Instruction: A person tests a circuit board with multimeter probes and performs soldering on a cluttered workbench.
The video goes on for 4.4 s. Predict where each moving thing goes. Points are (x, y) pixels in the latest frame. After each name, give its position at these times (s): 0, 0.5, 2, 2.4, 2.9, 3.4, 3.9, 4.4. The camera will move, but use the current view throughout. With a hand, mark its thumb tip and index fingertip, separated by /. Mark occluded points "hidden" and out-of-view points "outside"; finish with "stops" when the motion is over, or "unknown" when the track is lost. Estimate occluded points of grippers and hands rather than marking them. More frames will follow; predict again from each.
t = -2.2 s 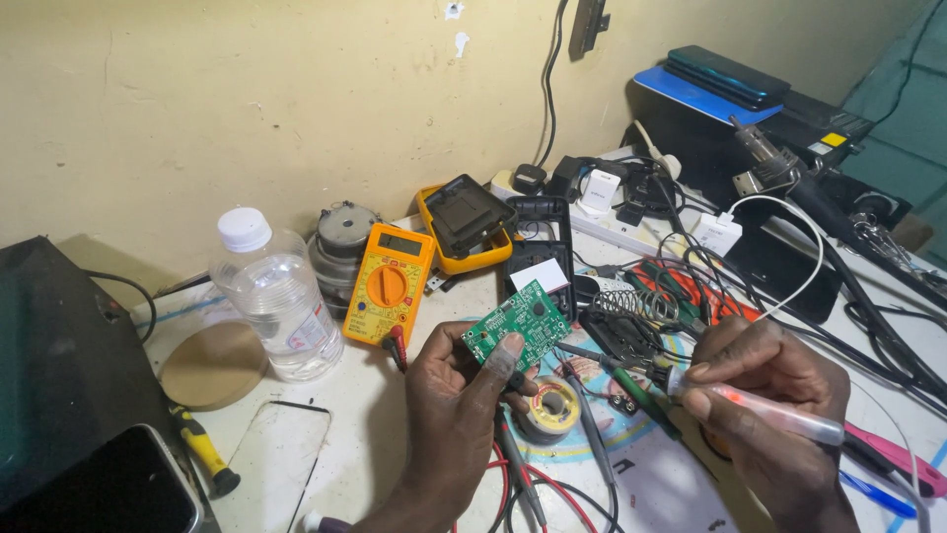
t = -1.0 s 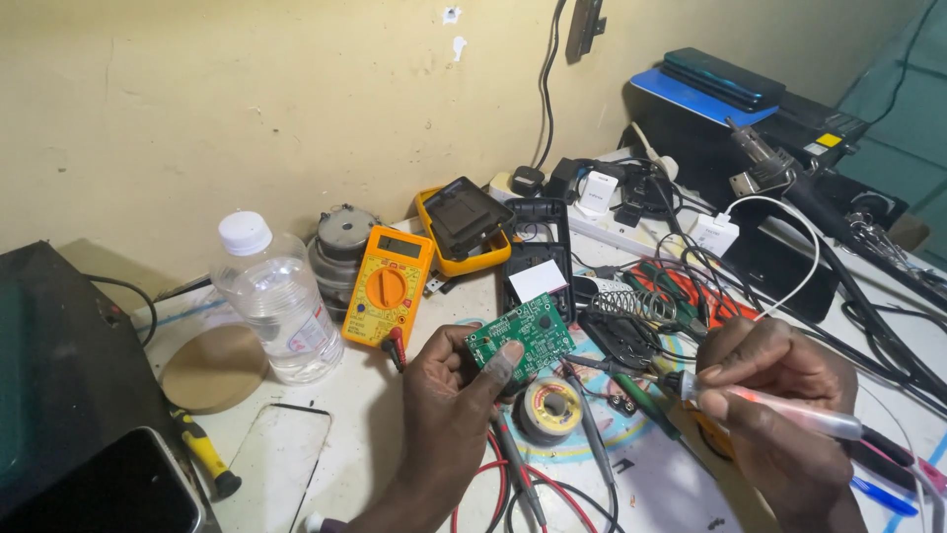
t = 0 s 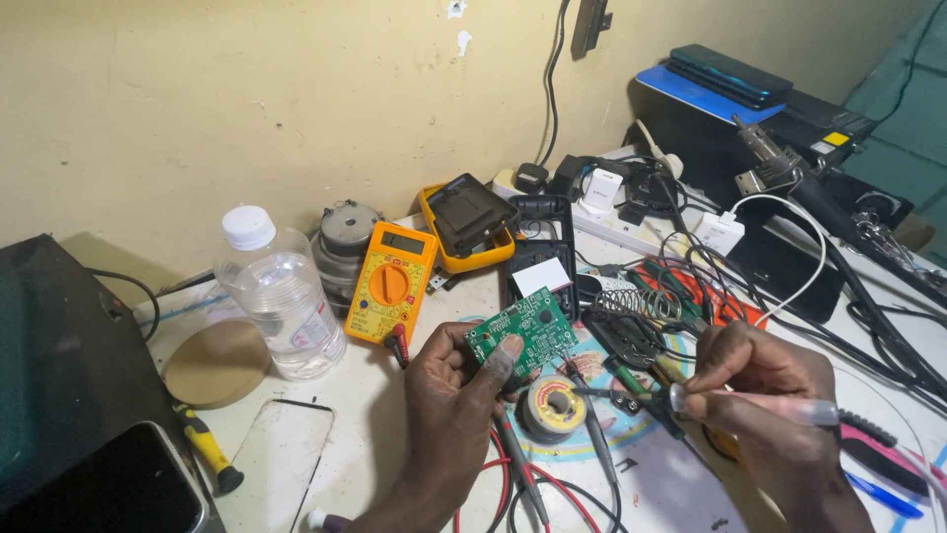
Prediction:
green circuit board: (522, 335) (524, 339) (436, 391) (440, 380) (445, 379) (445, 376) (450, 378) (453, 374)
soldering iron with translucent handle: (710, 403) (748, 330) (574, 351) (571, 354) (605, 339) (589, 337) (588, 345) (616, 355)
left hand: (515, 340)/(502, 333) (559, 354)/(515, 322) (433, 400)/(418, 324) (438, 393)/(427, 327) (440, 402)/(433, 330) (441, 395)/(443, 343) (443, 398)/(450, 348) (452, 371)/(445, 345)
right hand: (691, 407)/(701, 400) (776, 315)/(759, 314) (544, 349)/(571, 348) (539, 356)/(567, 360) (575, 328)/(589, 342) (560, 328)/(571, 341) (563, 331)/(577, 348) (577, 420)/(562, 353)

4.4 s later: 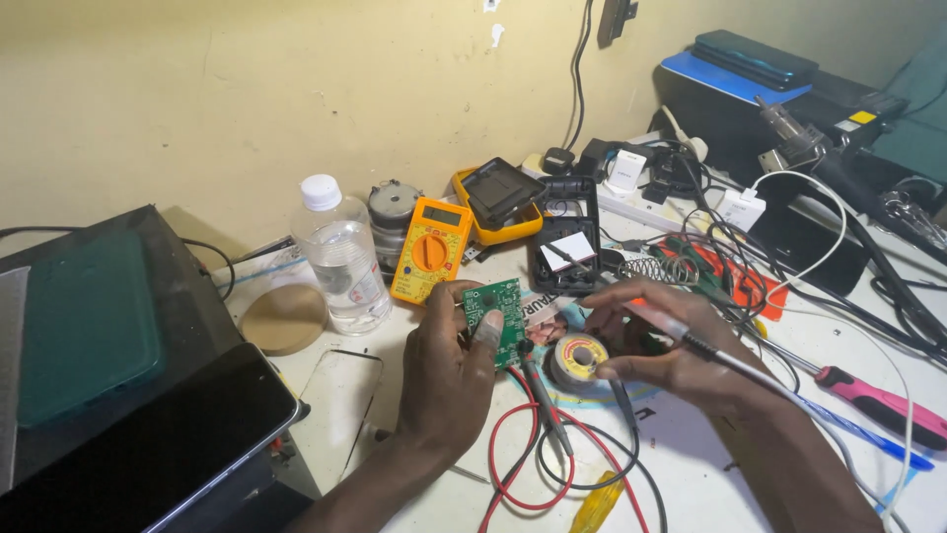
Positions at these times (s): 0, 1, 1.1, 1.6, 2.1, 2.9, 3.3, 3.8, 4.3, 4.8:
green circuit board: (494, 321) (551, 322) (555, 324) (556, 330) (549, 343) (590, 286) (607, 267) (587, 290) (540, 327) (549, 325)
soldering iron with translucent handle: (639, 306) (656, 279) (655, 277) (636, 290) (634, 293) (661, 276) (682, 256) (654, 278) (600, 306) (604, 315)
solder wire spool with yellow label: (577, 363) hidden hidden hidden hidden (564, 343) (553, 326) (500, 325) (495, 332) (507, 350)
left hand: (494, 317)/(487, 297) (545, 317)/(534, 275) (548, 319)/(536, 282) (460, 318)/(469, 284) (455, 330)/(469, 296) (550, 343)/(532, 282) (556, 344)/(550, 291) (533, 334)/(526, 294) (533, 334)/(528, 313) (536, 351)/(547, 335)
right hand: (603, 363)/(590, 307) (613, 340)/(622, 276) (617, 338)/(627, 273) (592, 330)/(590, 290) (595, 321)/(589, 286) (596, 327)/(614, 256) (617, 307)/(640, 237) (598, 317)/(605, 257) (552, 365)/(559, 312) (557, 357)/(566, 319)

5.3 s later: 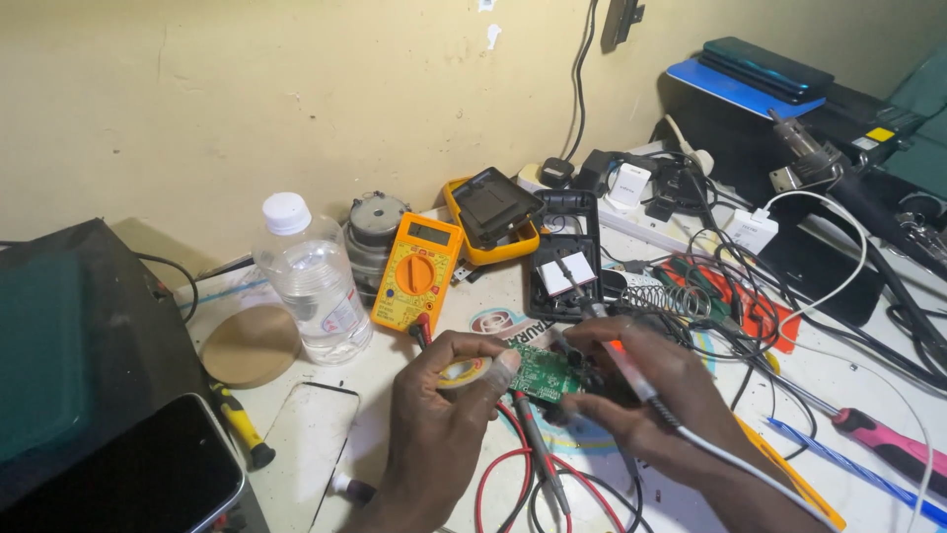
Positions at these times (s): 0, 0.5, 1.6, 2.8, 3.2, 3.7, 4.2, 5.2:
green circuit board: (545, 375) (528, 349) (541, 376) stops
soldering iron with translucent handle: (611, 343) (602, 335) (590, 356) (665, 339) (660, 362) stops
solder wire spool with yellow label: (463, 376) (462, 384) (482, 409) (508, 382) stops
left hand: (511, 357)/(508, 363) (511, 365)/(506, 365) (513, 391)/(505, 398) (509, 383)/(522, 361) (507, 387)/(517, 366) stops
right hand: (563, 403)/(566, 340) (544, 417)/(567, 342) (545, 415)/(549, 357) (656, 333)/(631, 316) (646, 363)/(644, 336) (655, 362)/(646, 338) (648, 370)/(637, 346) (643, 375)/(633, 353)

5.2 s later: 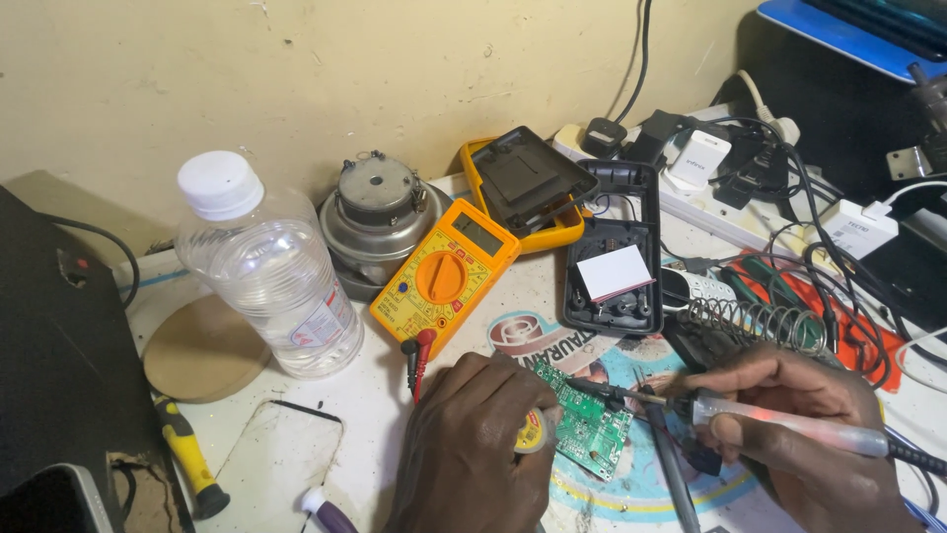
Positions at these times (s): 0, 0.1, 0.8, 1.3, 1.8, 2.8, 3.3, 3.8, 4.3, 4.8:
green circuit board: (586, 425) (587, 425) (586, 423) (587, 424) (587, 423) (587, 422) (584, 415) (570, 414) stops
soldering iron with translucent handle: (732, 413) (733, 414) (733, 413) (733, 413) (733, 412) (733, 409) (676, 397) (647, 431) (761, 406) (750, 409)
solder wire spool with yellow label: (530, 432) (530, 433) (530, 429) (530, 429) (531, 431) (532, 432) (551, 461) (536, 433) (536, 427) (534, 424)
left hand: (531, 429)/(546, 415) (529, 428)/(547, 414) (540, 410)/(549, 407) (538, 415)/(546, 409) (535, 430)/(546, 415) (539, 433)/(545, 413) (558, 454)/(560, 443) (545, 437)/(557, 402) (545, 428)/(559, 409) (552, 419)/(562, 402)
right hand: (710, 425)/(694, 389) (715, 423)/(699, 390) (715, 417)/(699, 389) (709, 422)/(693, 389) (717, 415)/(702, 389) (721, 412)/(701, 387) (618, 453)/(621, 346) (583, 483)/(584, 389) (739, 396)/(719, 364) (729, 415)/(718, 371)

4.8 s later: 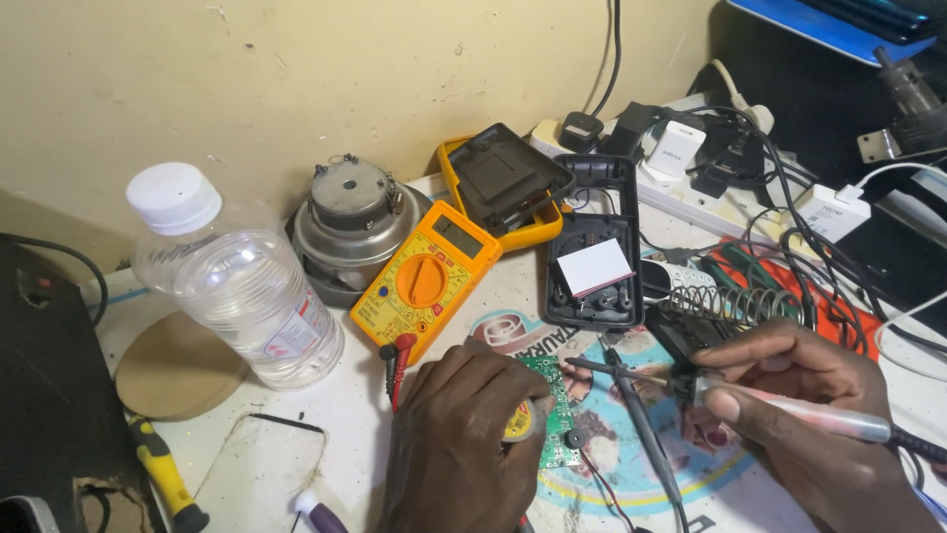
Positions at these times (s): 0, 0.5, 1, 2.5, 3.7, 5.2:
soldering iron with translucent handle: (732, 395) (734, 393) (733, 399) (731, 402) (753, 389) (731, 405)
left hand: (537, 415)/(545, 398) (529, 422)/(543, 403) (523, 435)/(542, 406) (520, 431)/(536, 409) (530, 434)/(547, 411) (533, 432)/(542, 413)
right hand: (712, 402)/(700, 359) (716, 397)/(701, 368) (717, 400)/(699, 373) (712, 402)/(699, 376) (711, 408)/(733, 373) (716, 402)/(702, 388)

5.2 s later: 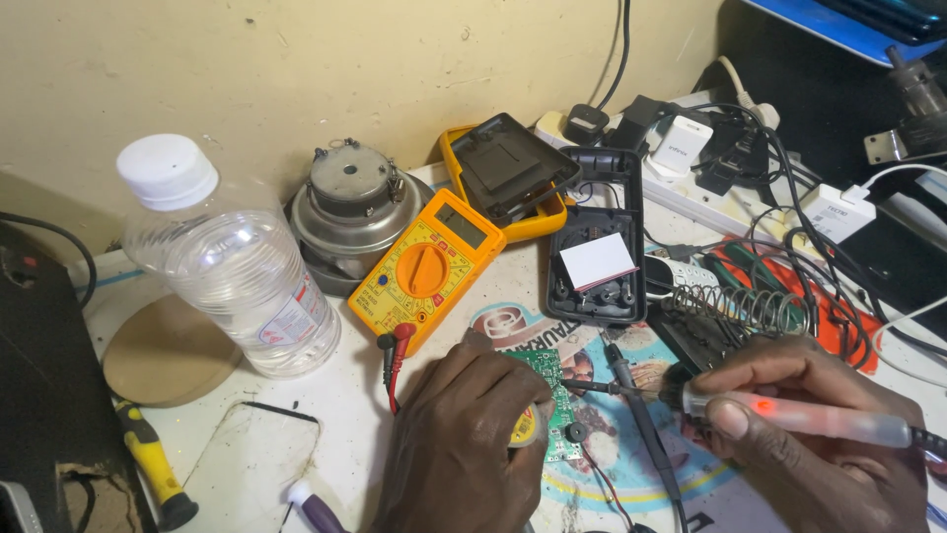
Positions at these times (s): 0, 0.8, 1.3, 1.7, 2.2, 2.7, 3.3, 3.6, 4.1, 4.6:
right hand: (717, 400)/(702, 387) (706, 386)/(699, 385) (707, 393)/(702, 390) (714, 404)/(706, 390) (701, 418)/(701, 400) stops

